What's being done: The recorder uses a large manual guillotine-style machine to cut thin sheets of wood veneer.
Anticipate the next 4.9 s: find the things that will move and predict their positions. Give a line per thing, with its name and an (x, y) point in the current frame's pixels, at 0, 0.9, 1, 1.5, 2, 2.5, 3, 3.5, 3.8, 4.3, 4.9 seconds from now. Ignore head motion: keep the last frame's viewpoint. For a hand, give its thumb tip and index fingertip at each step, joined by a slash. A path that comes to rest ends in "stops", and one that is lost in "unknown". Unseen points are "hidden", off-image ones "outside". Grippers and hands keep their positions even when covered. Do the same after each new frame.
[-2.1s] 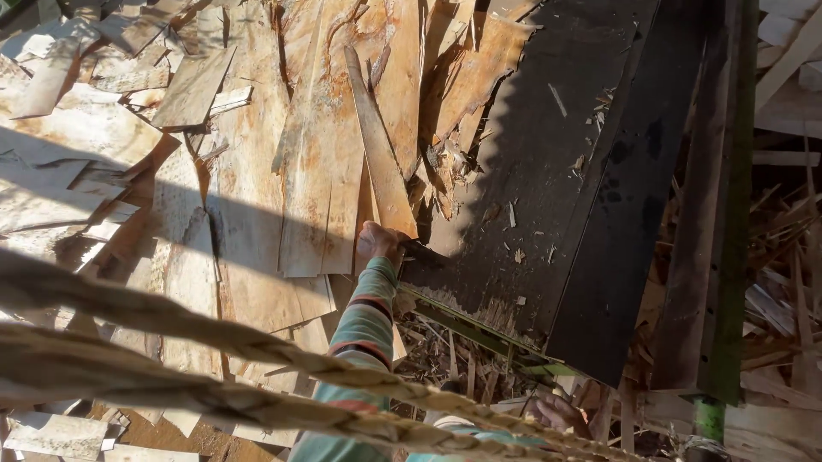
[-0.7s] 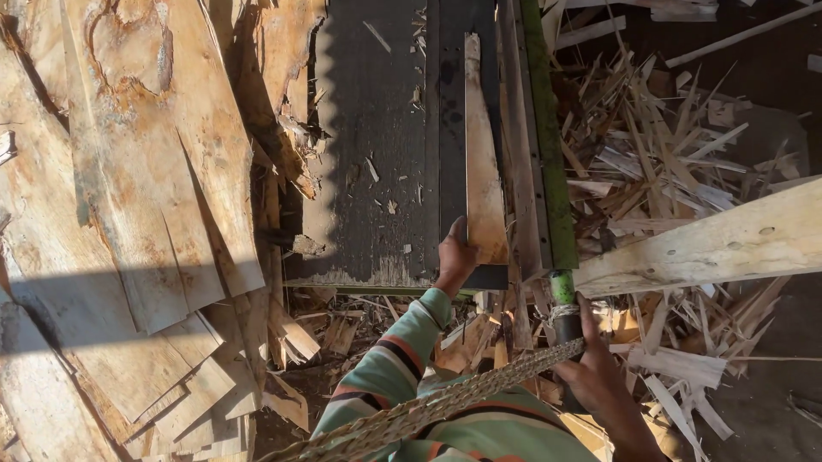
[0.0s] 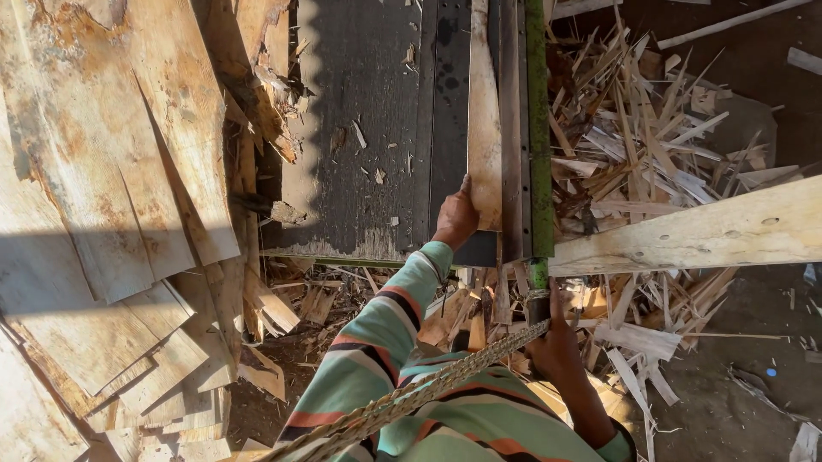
narrow tapered veneer strip: (483, 122) (488, 118) (481, 120) (425, 163) (423, 201) (400, 182) (372, 199) (379, 221) outside stops
green guillotine blade lever: (533, 135) (525, 139) (512, 139) (527, 139) (526, 152) (578, 153) (545, 143) (547, 144) (551, 141) (544, 108) (544, 108)
left hand: (476, 210)/(467, 172) (471, 209)/(466, 171) (469, 211)/(463, 173) (363, 252)/(373, 242) (329, 194)/(343, 190) (276, 177)/(285, 170) (271, 253)/(282, 254) (364, 364)/(365, 345) outside (322, 379)/(316, 362) (169, 357)/(148, 343)
right hand: (525, 337)/(557, 279) (514, 329)/(542, 288) (504, 324)/(525, 291) (525, 341)/(548, 294) (523, 325)/(550, 284) (553, 338)/(594, 291) (540, 332)/(562, 302) (566, 289)/(570, 273) (568, 276)/(570, 261) (533, 295)/(507, 289) (252, 279)/(265, 250)

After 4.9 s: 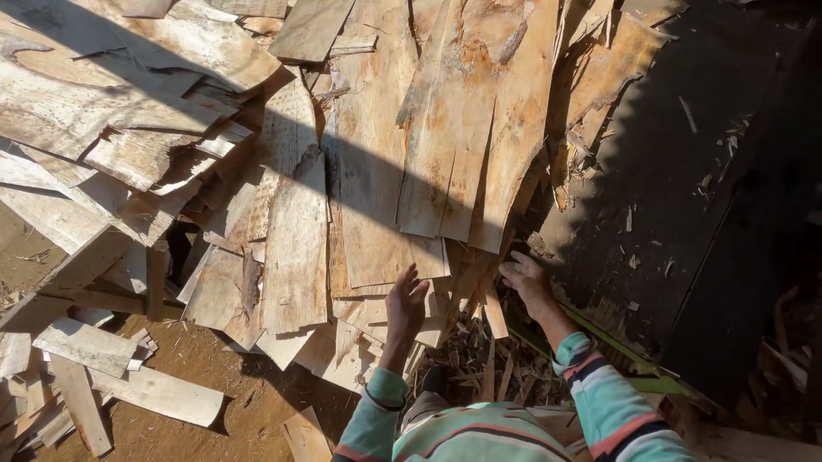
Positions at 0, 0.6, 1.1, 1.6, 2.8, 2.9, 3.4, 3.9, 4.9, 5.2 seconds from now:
wide veneer sheet with a knot hole: (473, 103) (480, 106) (485, 148) (487, 164) (593, 192) (626, 199) (651, 264) (668, 281) (707, 248) (709, 242)
green guillotine blade lever: (812, 284) (812, 284) (812, 284) (812, 284) (812, 284) (812, 284) (812, 284) (812, 284) outside outside
left hand: (427, 284)/(414, 265) (419, 233)/(399, 214) (428, 273)/(430, 277) (432, 302)/(437, 298) (502, 280)/(502, 279) (522, 287)/(520, 285) (542, 344)/(545, 345) (583, 391)/(582, 370) (623, 329)/(629, 312) (626, 325)/(632, 307)
right hand: (502, 268)/(512, 254) (501, 214)/(506, 214) (523, 278)/(521, 276) (524, 275)/(525, 269) (597, 305)/(632, 334) (617, 322)/(641, 341) (616, 404)/(617, 402) (650, 443)/(652, 437) outside outside

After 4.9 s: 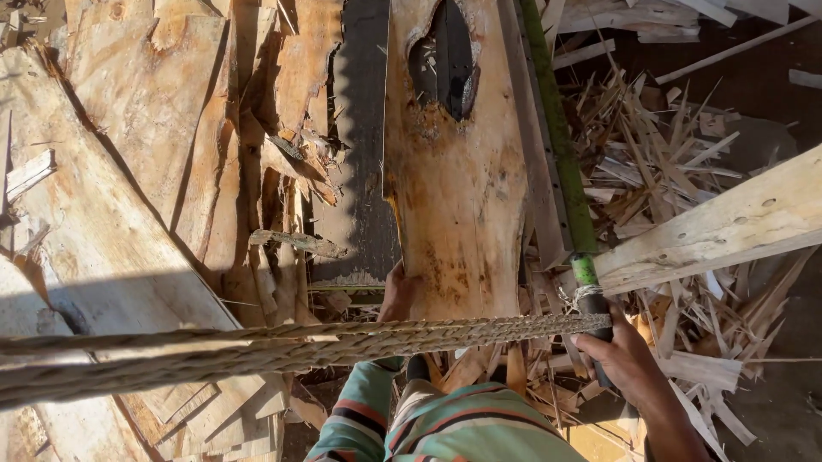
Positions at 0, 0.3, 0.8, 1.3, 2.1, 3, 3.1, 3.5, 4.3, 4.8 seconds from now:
wide veneer sheet with a knot hole: (455, 160) (453, 154) (458, 160) (450, 160) (450, 153) (430, 183) (429, 181) (433, 191) (448, 149) (445, 167)
green guillotine blade lever: (552, 135) (552, 143) (559, 178) (551, 161) (546, 171) (540, 151) (538, 148) (547, 127) stops
left hand: (423, 276)/(422, 258) (421, 272)/(420, 253) (425, 274)/(423, 256) (422, 274)/(420, 257) (426, 266)/(422, 251) (399, 307)/(398, 299) (392, 307)/(395, 304) (390, 324)/(394, 322) (432, 281)/(450, 275) (426, 326)/(425, 307)
right hand: (575, 338)/(593, 308) (576, 342)/(592, 311) (580, 349)/(593, 309) (582, 347)/(594, 315) (560, 341)/(578, 324) (563, 343)/(579, 327) (576, 345)/(580, 328) (496, 340)/(504, 319) (455, 271)/(462, 241) (486, 318)/(510, 294)

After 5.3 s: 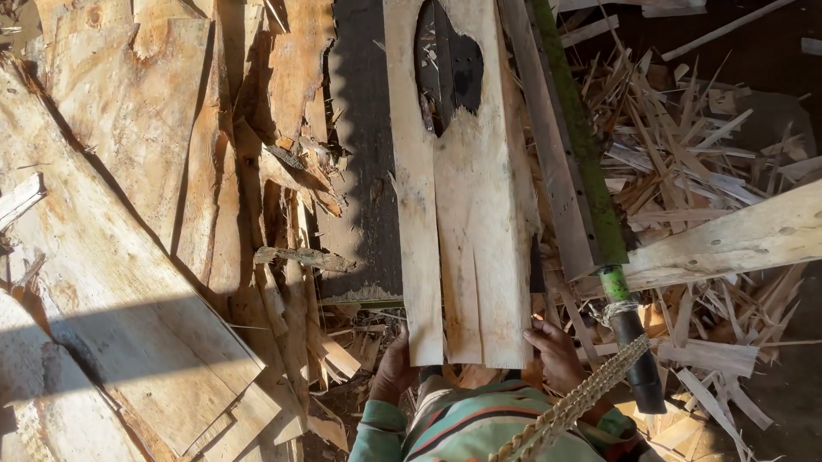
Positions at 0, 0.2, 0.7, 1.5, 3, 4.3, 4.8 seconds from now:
wide veneer sheet with a knot hole: (462, 173) (460, 172) (455, 166) (451, 169) (447, 170) (463, 137) (459, 174)
green guillotine blade lever: (572, 141) (572, 141) (560, 138) (566, 141) (543, 149) (562, 156) (566, 131)
left hand: (402, 324)/(426, 320) (435, 326)/(433, 313) (443, 319)/(441, 302) (450, 323)/(443, 307) (445, 316)/(440, 303) (445, 276)/(438, 264) (438, 323)/(434, 304)
right hand: (527, 328)/(521, 325) (529, 331)/(527, 325) (629, 350)/(613, 317) (626, 362)/(627, 334) (582, 352)/(598, 328) (586, 351)/(601, 341) (624, 354)/(611, 336)

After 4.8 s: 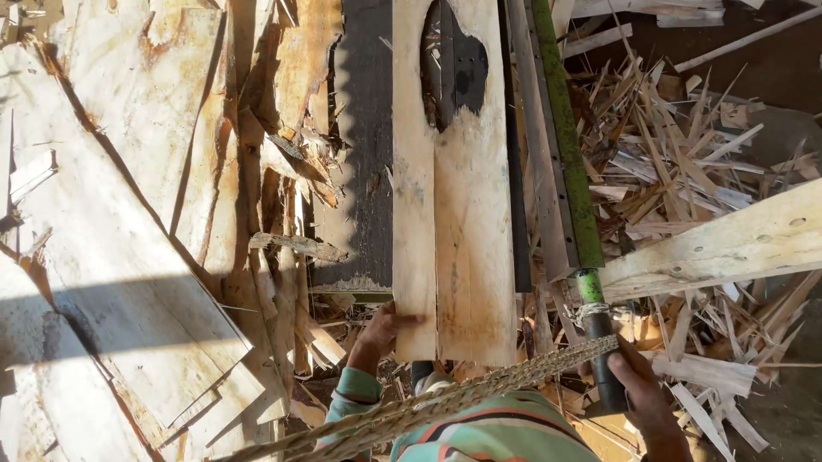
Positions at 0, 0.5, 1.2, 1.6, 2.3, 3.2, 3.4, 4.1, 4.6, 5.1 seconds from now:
wide veneer sheet with a knot hole: (452, 169) (450, 185) (344, 203) (104, 302) outside stops
long veneer sheet: (103, 244) (103, 244) (103, 244) (103, 244) (103, 244) (173, 260) (172, 260) (145, 252) (197, 198) (233, 188)
green guillotine blade lever: (560, 141) (504, 175) stops
left hand: (424, 314)/(423, 297) (420, 281)/(417, 267) (342, 347)/(320, 326) (130, 427)/(106, 418) (292, 456)/(283, 431) (241, 397)/(202, 398) (220, 403)/(196, 403) (182, 357)/(172, 354) (304, 306)/(293, 298) (265, 336)/(235, 318)
right hand: (602, 363)/(592, 347) (512, 390)/(526, 389) (463, 350)/(456, 334) (302, 343)/(289, 329) (318, 417)/(318, 411) (288, 335)/(305, 298) (287, 326)/(303, 307) (273, 361)/(291, 351) (323, 308)/(328, 297) (320, 287)/(335, 270)

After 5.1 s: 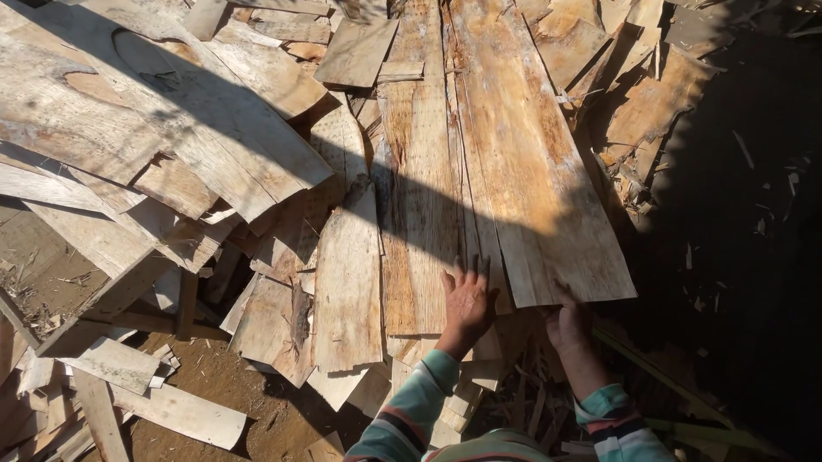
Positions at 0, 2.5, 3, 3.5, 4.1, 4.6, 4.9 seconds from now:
long veneer sheet: (533, 154) hidden hidden (693, 380) outside outside outside
thin wood sliver: hidden (479, 270) (739, 430) hidden hidden hidden hidden
left hand: (496, 293)/(481, 260) (526, 313)/(517, 315) (659, 407)/(649, 364) (579, 382)/(583, 372) outside (622, 447)/(613, 437) (640, 437)/(634, 421)

